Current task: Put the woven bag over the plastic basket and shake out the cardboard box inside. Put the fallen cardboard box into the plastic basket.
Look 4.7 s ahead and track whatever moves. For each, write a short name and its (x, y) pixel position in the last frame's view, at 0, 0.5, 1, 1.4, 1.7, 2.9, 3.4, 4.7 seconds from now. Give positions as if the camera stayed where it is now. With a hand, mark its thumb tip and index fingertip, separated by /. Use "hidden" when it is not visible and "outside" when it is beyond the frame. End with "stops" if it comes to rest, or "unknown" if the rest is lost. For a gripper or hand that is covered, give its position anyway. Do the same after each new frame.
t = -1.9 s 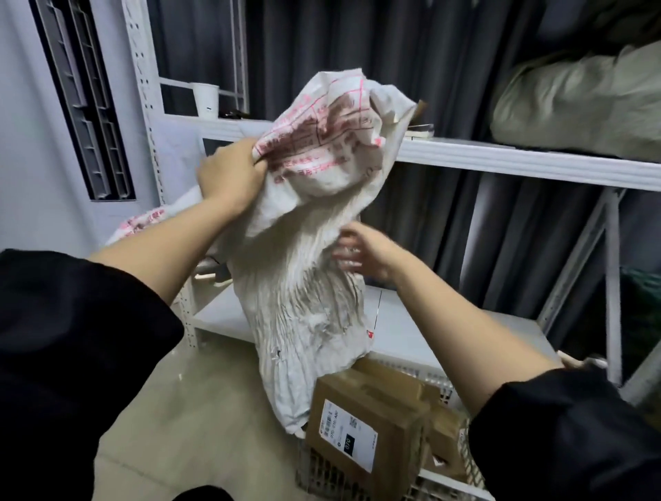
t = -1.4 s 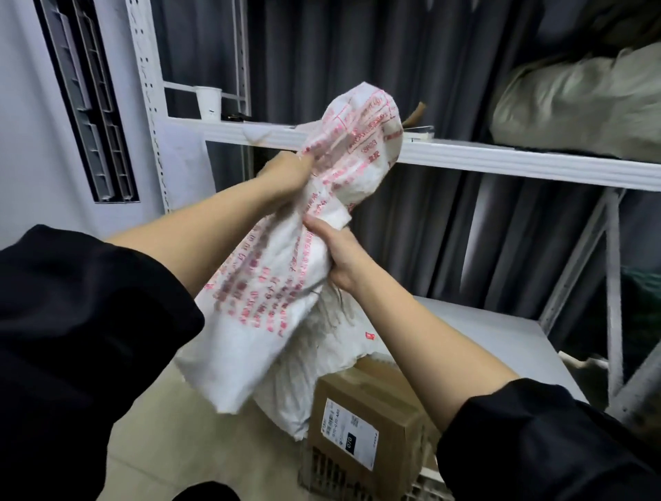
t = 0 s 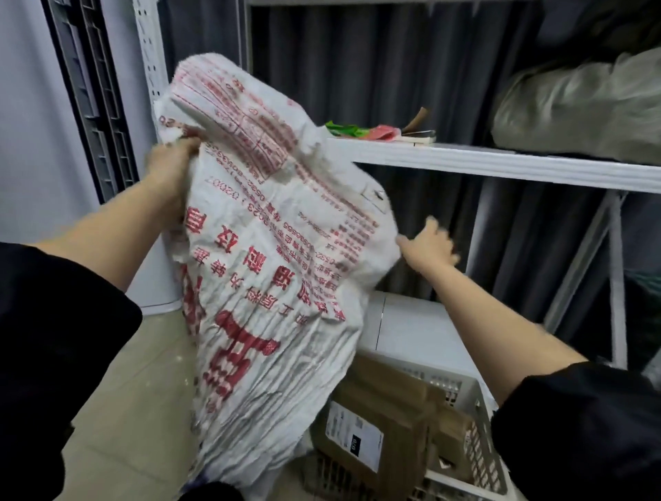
white woven bag with red print: (274, 269) (244, 297) (273, 313) (268, 326) (248, 329) (255, 365) (261, 378) (284, 430)
cardboard box with 070 label: (370, 432) (370, 432) (370, 432) (370, 432) (370, 432) (370, 432) (370, 432) outside
left hand: (210, 142)/(208, 149) (148, 122)/(165, 137) (153, 198)/(171, 212) (181, 223)/(182, 241) (186, 237)/(158, 199) (187, 314)/(174, 265) (233, 296)/(238, 286) (304, 405)/(294, 396)
right hand: (390, 234)/(426, 222) (328, 270)/(308, 296) (375, 233)/(367, 241) (376, 233)/(386, 241) (346, 262)/(358, 259) (337, 288)/(344, 288) (308, 297)/(317, 288) outside

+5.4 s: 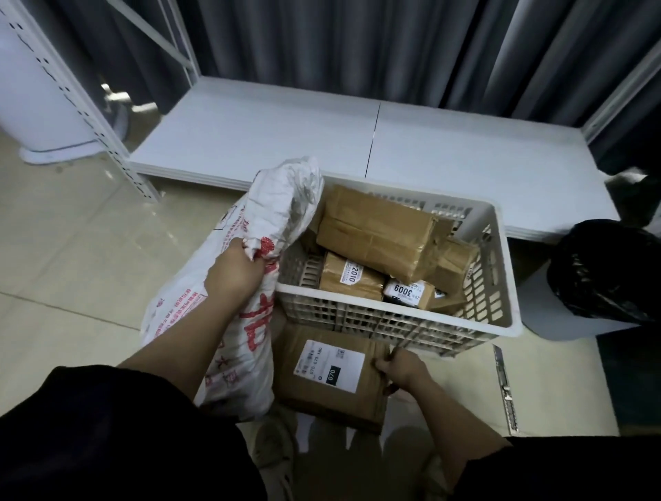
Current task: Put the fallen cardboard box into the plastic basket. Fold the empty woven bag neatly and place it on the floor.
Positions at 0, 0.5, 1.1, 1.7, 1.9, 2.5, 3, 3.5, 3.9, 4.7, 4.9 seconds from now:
white woven bag with red print: (243, 294) (228, 283) (246, 288) (249, 286) (247, 285) (225, 273) (73, 174) (163, 96) (227, 84) (71, 75) (81, 72)
cardboard box with 070 label: (333, 376) (360, 406) (486, 234) (549, 256) (514, 248) (521, 254) (635, 353) stops
left hand: (260, 253)/(245, 247) (216, 246)/(196, 236) (240, 230)/(229, 229) (239, 227)/(230, 225) (239, 227)/(229, 222) (194, 193)/(185, 182) outside outside outside unknown
right hand: (372, 362)/(383, 366) (429, 367)/(444, 372) (548, 281)/(545, 286) (547, 296)/(551, 302) (521, 274)/(557, 298) (523, 214)/(555, 195) outside outside outside outside outside

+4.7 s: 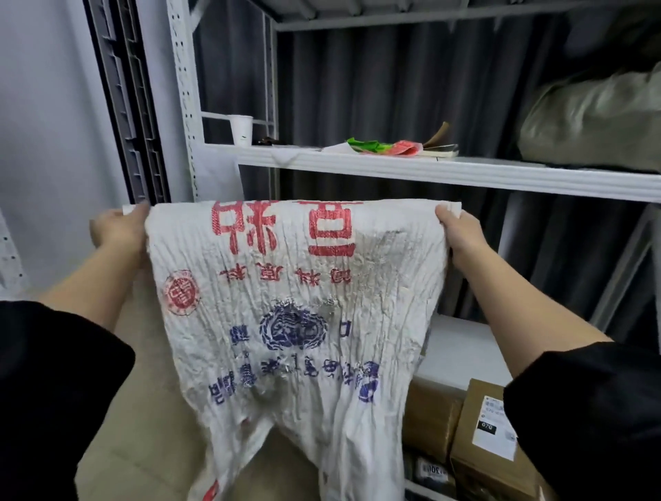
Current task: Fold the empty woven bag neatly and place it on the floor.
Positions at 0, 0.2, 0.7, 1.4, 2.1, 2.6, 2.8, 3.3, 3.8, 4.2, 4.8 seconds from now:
white woven bag with red print: (299, 325) (310, 329) (307, 312) (306, 311) (322, 318) (289, 298) (281, 302) (275, 309) (277, 308) (277, 286) (277, 311)
left hand: (153, 207)/(153, 219) (155, 196)/(141, 221) (204, 190)/(197, 176) (226, 201)/(147, 197) (150, 219)/(161, 225) (158, 182)/(134, 177) (115, 183)/(130, 193) (187, 197)/(129, 179) (168, 220)/(130, 167) (252, 196)/(206, 137) (302, 193)/(234, 166)
right hand: (438, 207)/(432, 208) (457, 207)/(459, 223) (472, 210)/(467, 219) (389, 199)/(400, 179) (460, 220)/(454, 211) (415, 203)/(425, 209) (423, 202)/(423, 204) (383, 214)/(406, 185) (392, 223)/(413, 183) (325, 208)/(342, 157) (294, 213)/(304, 182)

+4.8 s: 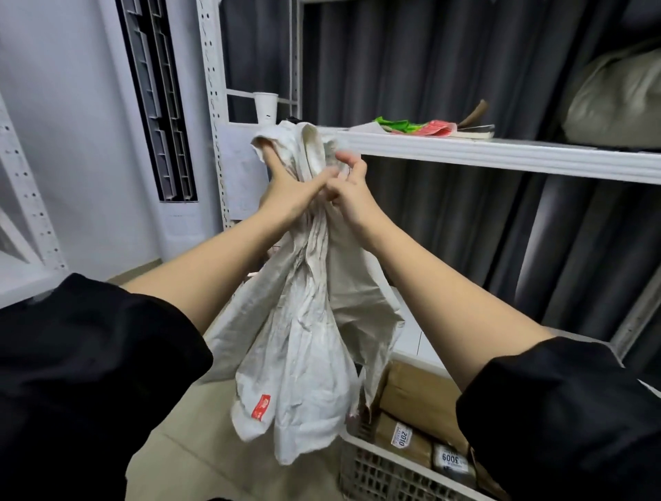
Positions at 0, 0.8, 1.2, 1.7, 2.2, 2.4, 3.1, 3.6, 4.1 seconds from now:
white woven bag with red print: (305, 294) (298, 215) (301, 230) (333, 266) (340, 293) (347, 294) (391, 271) (391, 294) (338, 303)
left hand: (334, 172)/(263, 143) (221, 141)/(174, 138) (250, 142)/(226, 133) (301, 143)/(301, 138) (290, 139)/(296, 158) (300, 135)/(285, 148) (351, 257)/(321, 212) (341, 266)/(342, 258) (292, 221)/(293, 233)
right hand: (326, 193)/(335, 161) (380, 342)/(368, 322) (326, 439)/(313, 405) (370, 202)/(403, 179) (390, 212)/(383, 211) (387, 213)/(386, 205) (442, 175)/(432, 174) (459, 188)/(456, 195) (406, 248)/(411, 236)

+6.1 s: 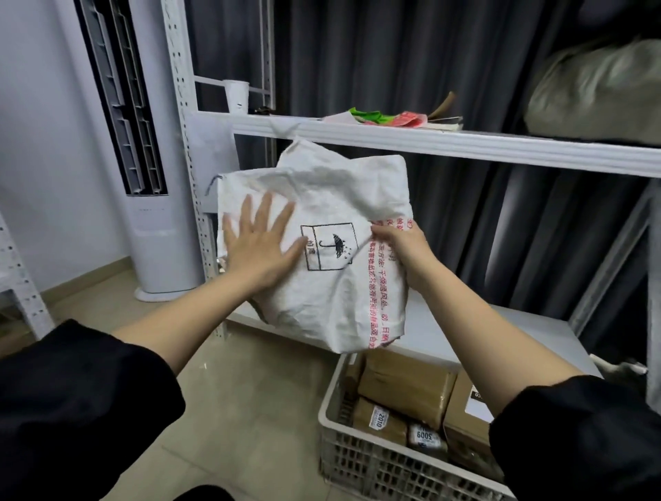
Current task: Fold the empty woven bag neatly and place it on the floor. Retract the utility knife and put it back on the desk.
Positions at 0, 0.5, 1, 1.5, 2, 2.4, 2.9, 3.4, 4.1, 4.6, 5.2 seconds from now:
white woven bag with red print: (320, 248) (324, 278) (292, 304) (250, 356) (246, 405) (252, 421) (254, 429) (234, 407) (234, 402) (243, 386) (243, 386)
left hand: (304, 234)/(290, 200) (268, 240)/(285, 245) (238, 279)/(258, 283) (207, 325)/(195, 324) (220, 377)/(207, 363) (241, 414)/(230, 402) (241, 429)/(223, 404) (228, 424)/(215, 408) (234, 405)/(228, 390) (264, 353)/(261, 358) (397, 343)/(394, 342)
right hand: (370, 229)/(373, 221) (382, 239)/(368, 232) (327, 260)/(315, 254) (266, 332)/(303, 311) (267, 383)/(296, 365) (278, 397)/(299, 378) (250, 424)/(257, 394) (254, 415)/(258, 404) (256, 404)/(262, 392) (289, 363)/(291, 363) (430, 353)/(432, 350)

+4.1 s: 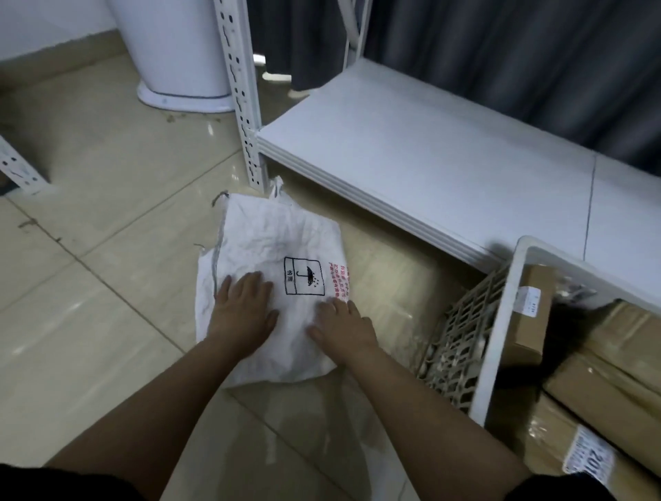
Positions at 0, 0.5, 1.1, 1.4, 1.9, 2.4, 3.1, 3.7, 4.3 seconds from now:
white woven bag with red print: (274, 289) (291, 276) stops
left hand: (272, 318)/(262, 288) (354, 275)/(341, 279) unknown
right hand: (309, 324)/(321, 301) (423, 319)/(418, 309) unknown

